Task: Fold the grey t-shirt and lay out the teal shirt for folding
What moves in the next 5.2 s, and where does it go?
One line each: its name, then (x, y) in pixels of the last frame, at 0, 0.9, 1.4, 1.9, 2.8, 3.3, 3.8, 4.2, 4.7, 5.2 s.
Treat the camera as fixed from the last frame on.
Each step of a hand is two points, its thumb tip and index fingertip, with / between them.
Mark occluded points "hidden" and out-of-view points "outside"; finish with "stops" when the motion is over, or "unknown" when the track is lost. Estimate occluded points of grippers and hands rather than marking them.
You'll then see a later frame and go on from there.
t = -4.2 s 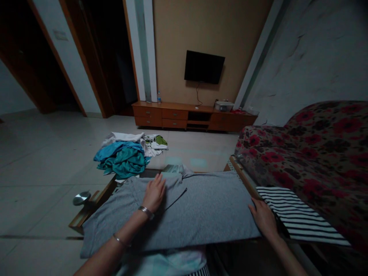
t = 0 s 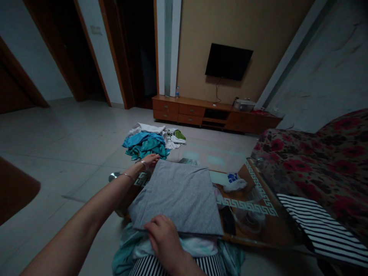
grey t-shirt: (178, 198) (177, 192) (180, 193) (178, 193) (206, 199) (199, 199) (198, 198) (197, 198) stops
left hand: (160, 156)/(158, 160) (207, 211)/(210, 213) (221, 229)/(222, 231) (222, 228)/(223, 231) (189, 164)/(188, 164) (188, 164)/(189, 161) (189, 166)/(189, 162) (188, 160)/(189, 160) (187, 162)/(186, 157) (186, 166)/(184, 171)
right hand: (150, 234)/(144, 228) (209, 164)/(205, 163) (204, 158)/(205, 162) (204, 160)/(206, 162) (230, 170)/(232, 167) (195, 161)/(193, 152) (192, 159)/(189, 153) (191, 157)/(190, 154) (190, 156)/(189, 156) (187, 156)/(188, 156)

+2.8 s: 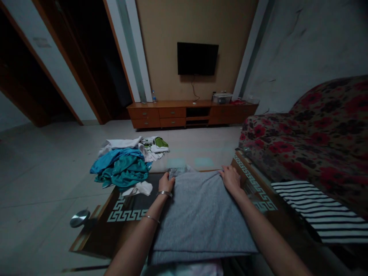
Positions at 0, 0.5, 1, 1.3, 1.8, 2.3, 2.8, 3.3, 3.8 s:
grey t-shirt: (200, 215) (191, 220) (189, 219) (188, 219) (185, 218) (184, 220) (180, 218) (180, 224) (182, 221)
left hand: (174, 178)/(173, 178) (171, 179)/(172, 175) (173, 181)/(173, 176) (170, 174)/(173, 173) (170, 176)/(168, 170) (168, 183)/(167, 190) (168, 230)/(167, 233) (151, 261)/(153, 249) unknown
right hand: (220, 172)/(221, 168) (179, 173)/(175, 162) (175, 172)/(171, 165) (174, 169)/(172, 166) (171, 170)/(172, 169) (168, 169)/(170, 169) (167, 167)/(168, 165) (156, 181)/(156, 180) (188, 174)/(183, 171)

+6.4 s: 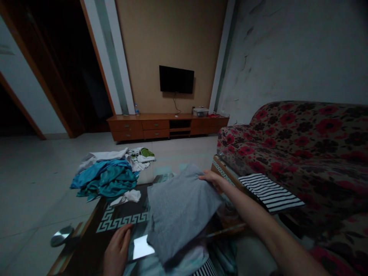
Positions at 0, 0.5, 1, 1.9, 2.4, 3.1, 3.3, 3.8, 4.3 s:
grey t-shirt: (181, 211) (201, 140) (190, 185) (194, 190) (195, 186) (196, 185) (195, 186) (196, 186) (206, 160)
right hand: (199, 178)/(197, 178) (197, 129)/(196, 128) (199, 225)/(193, 216) (223, 220)/(216, 219) (219, 204)/(216, 205) (220, 184)/(216, 183) (217, 187)/(220, 188) (218, 193)/(219, 186) (225, 166)/(225, 162)

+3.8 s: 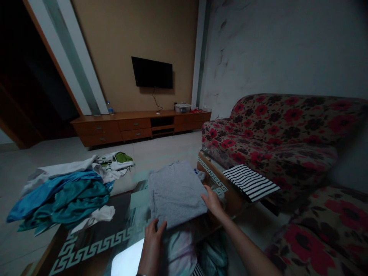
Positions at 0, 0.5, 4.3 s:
grey t-shirt: (177, 193) (188, 163) (211, 156)
teal marathon t-shirt: (72, 201) (72, 201) (161, 149)
left hand: (155, 240)/(164, 223) (179, 184)/(185, 178) unknown
right hand: (203, 194)/(204, 186) (209, 164)/(209, 160) (221, 138)/(212, 133)

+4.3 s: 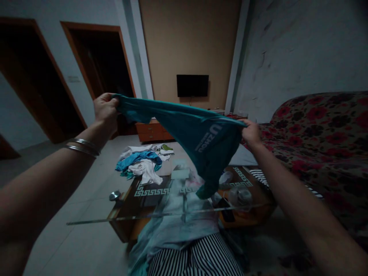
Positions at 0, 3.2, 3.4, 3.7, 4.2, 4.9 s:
teal marathon t-shirt: (195, 138) (185, 167) (178, 171) (179, 174) (178, 177) (194, 181)
right hand: (238, 126)/(233, 123) (153, 196)/(151, 186) (164, 204)/(162, 198) (231, 180)/(228, 178) (237, 181)/(239, 184) (253, 193)/(255, 191)

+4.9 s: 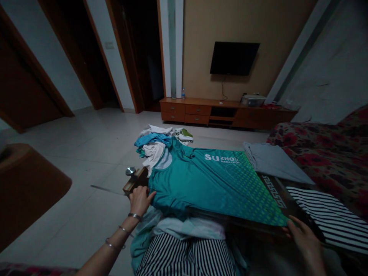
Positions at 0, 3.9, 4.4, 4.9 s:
teal marathon t-shirt: (210, 182) (203, 181) stops
left hand: (154, 191)/(149, 194) (148, 203)/(151, 199) (149, 220)/(151, 219) (162, 185)/(166, 176)
right hand: (287, 221)/(288, 217) (284, 229)/(279, 226) (291, 239)/(281, 227) (269, 190)/(260, 182)

